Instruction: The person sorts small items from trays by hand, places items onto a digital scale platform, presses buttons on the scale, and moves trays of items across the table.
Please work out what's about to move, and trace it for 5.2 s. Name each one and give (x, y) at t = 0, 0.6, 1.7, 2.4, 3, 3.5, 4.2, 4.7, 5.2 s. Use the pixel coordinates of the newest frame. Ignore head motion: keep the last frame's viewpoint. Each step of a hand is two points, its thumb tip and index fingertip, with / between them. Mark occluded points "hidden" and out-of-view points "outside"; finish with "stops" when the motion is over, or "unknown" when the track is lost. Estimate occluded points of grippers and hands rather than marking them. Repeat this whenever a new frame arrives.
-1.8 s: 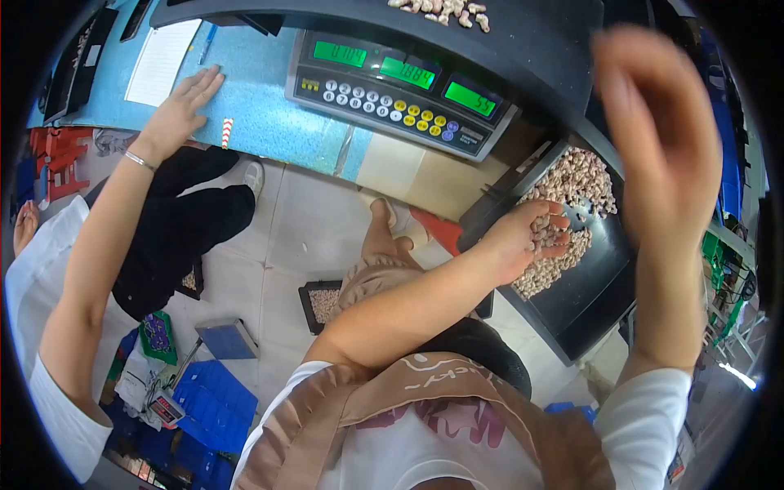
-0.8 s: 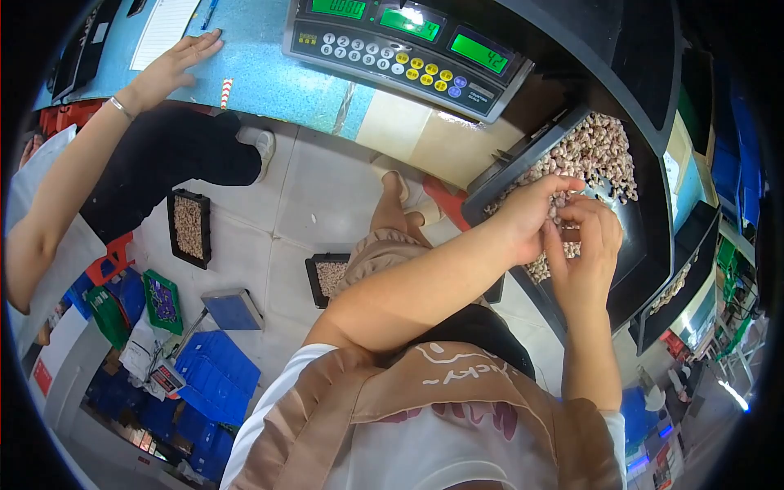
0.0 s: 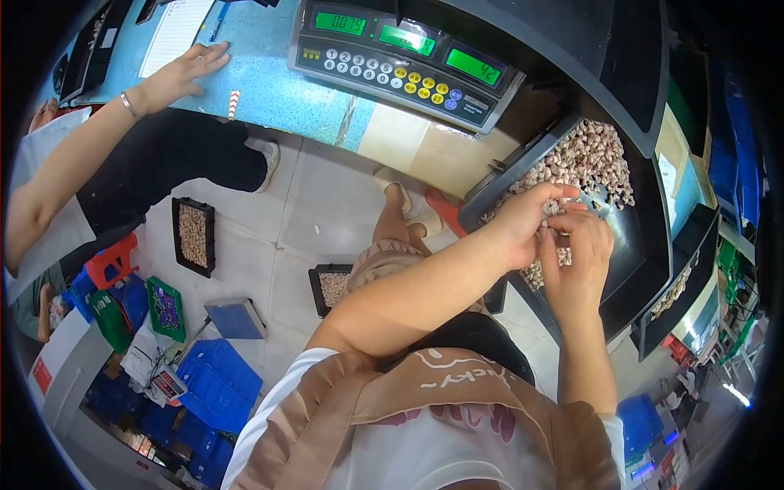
left hand: (561, 188)/(577, 194) (561, 188)/(576, 195) (561, 191)/(574, 196) (557, 190)/(573, 195) (556, 192)/(570, 196) (556, 187)/(567, 193) (554, 179)/(559, 203) (551, 181)/(568, 195) (552, 183)/(567, 194)
right hand: (548, 234)/(556, 225) (548, 239)/(556, 230) (559, 232)/(565, 219) (560, 224)/(564, 212) (560, 219)/(563, 206) (563, 226)/(566, 218) (557, 234)/(561, 223) (541, 226)/(544, 213) (540, 226)/(545, 212)

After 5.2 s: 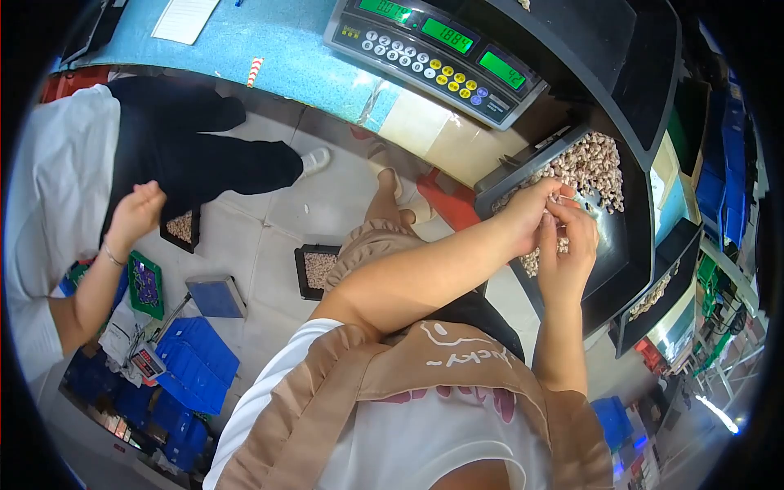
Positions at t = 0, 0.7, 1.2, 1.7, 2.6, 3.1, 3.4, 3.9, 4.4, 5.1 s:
handful of small pink-white pieces: (552, 202) (548, 206) hidden hidden (547, 216) (546, 215) (546, 215) (556, 216) stops
left hand: (557, 183)/(569, 195) (557, 183)/(568, 194) (556, 173)/(562, 186) (548, 175)/(553, 190) (558, 181)/(558, 205) (562, 173)/(567, 194) (555, 180)/(562, 194) (557, 184)/(560, 197) (412, 109)/(401, 109) (415, 106)/(398, 115)
right hand: (547, 219)/(553, 207) (556, 221)/(562, 209) (540, 130)/(598, 60) (541, 172)/(571, 99) (630, 126)/(635, 92) (570, 169)/(583, 115) (605, 17)/outside outside outside outside

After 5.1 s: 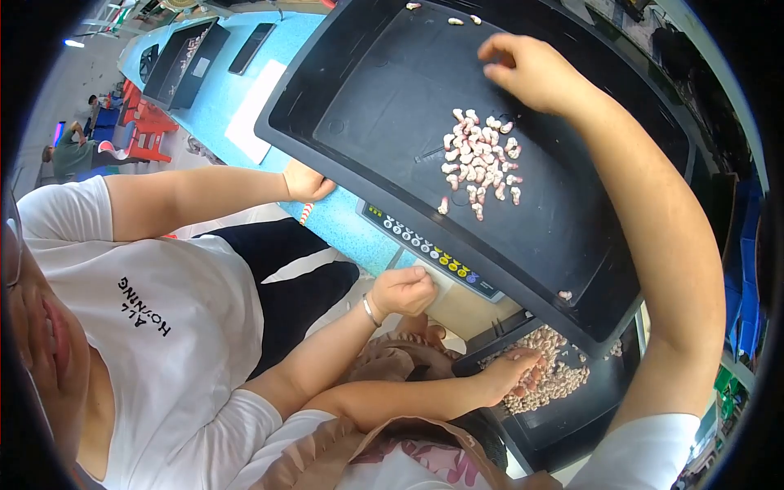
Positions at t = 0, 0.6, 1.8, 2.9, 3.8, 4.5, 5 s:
small pink-white piece: hidden hidden (525, 168) (516, 181) (503, 69) (435, 38) (435, 38)
right hand: (488, 72)/(483, 54) (510, 132)/(514, 127) (510, 107)/(508, 95) (512, 199)/(534, 190) (502, 91)/(515, 86) (511, 161)/(510, 151) (484, 138)/(485, 124)

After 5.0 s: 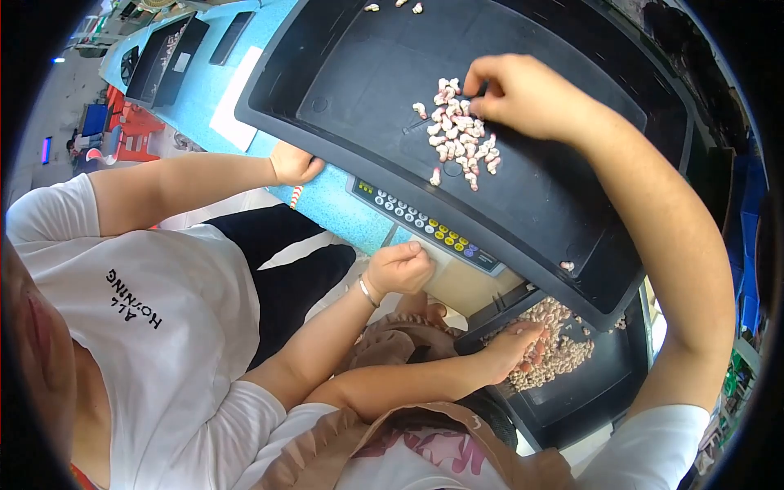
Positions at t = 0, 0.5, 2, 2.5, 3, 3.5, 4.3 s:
right hand: (473, 106)/(474, 91) (456, 49)/(451, 28) (466, 97)/(451, 88) (454, 87)/(458, 82) (425, 64)/(428, 39) (408, 39)/(423, 25) (478, 115)/(477, 106)

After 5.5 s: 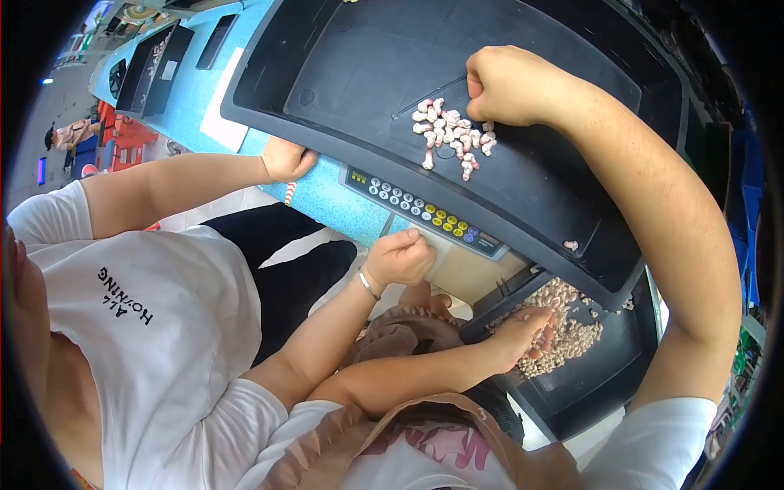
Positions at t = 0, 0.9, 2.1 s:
left hand: (524, 298)/(522, 306) (548, 309)/(554, 321) (547, 310)/(553, 321)
right hand: (477, 108)/(484, 95) (488, 136)/(494, 122) (479, 112)/(491, 99)

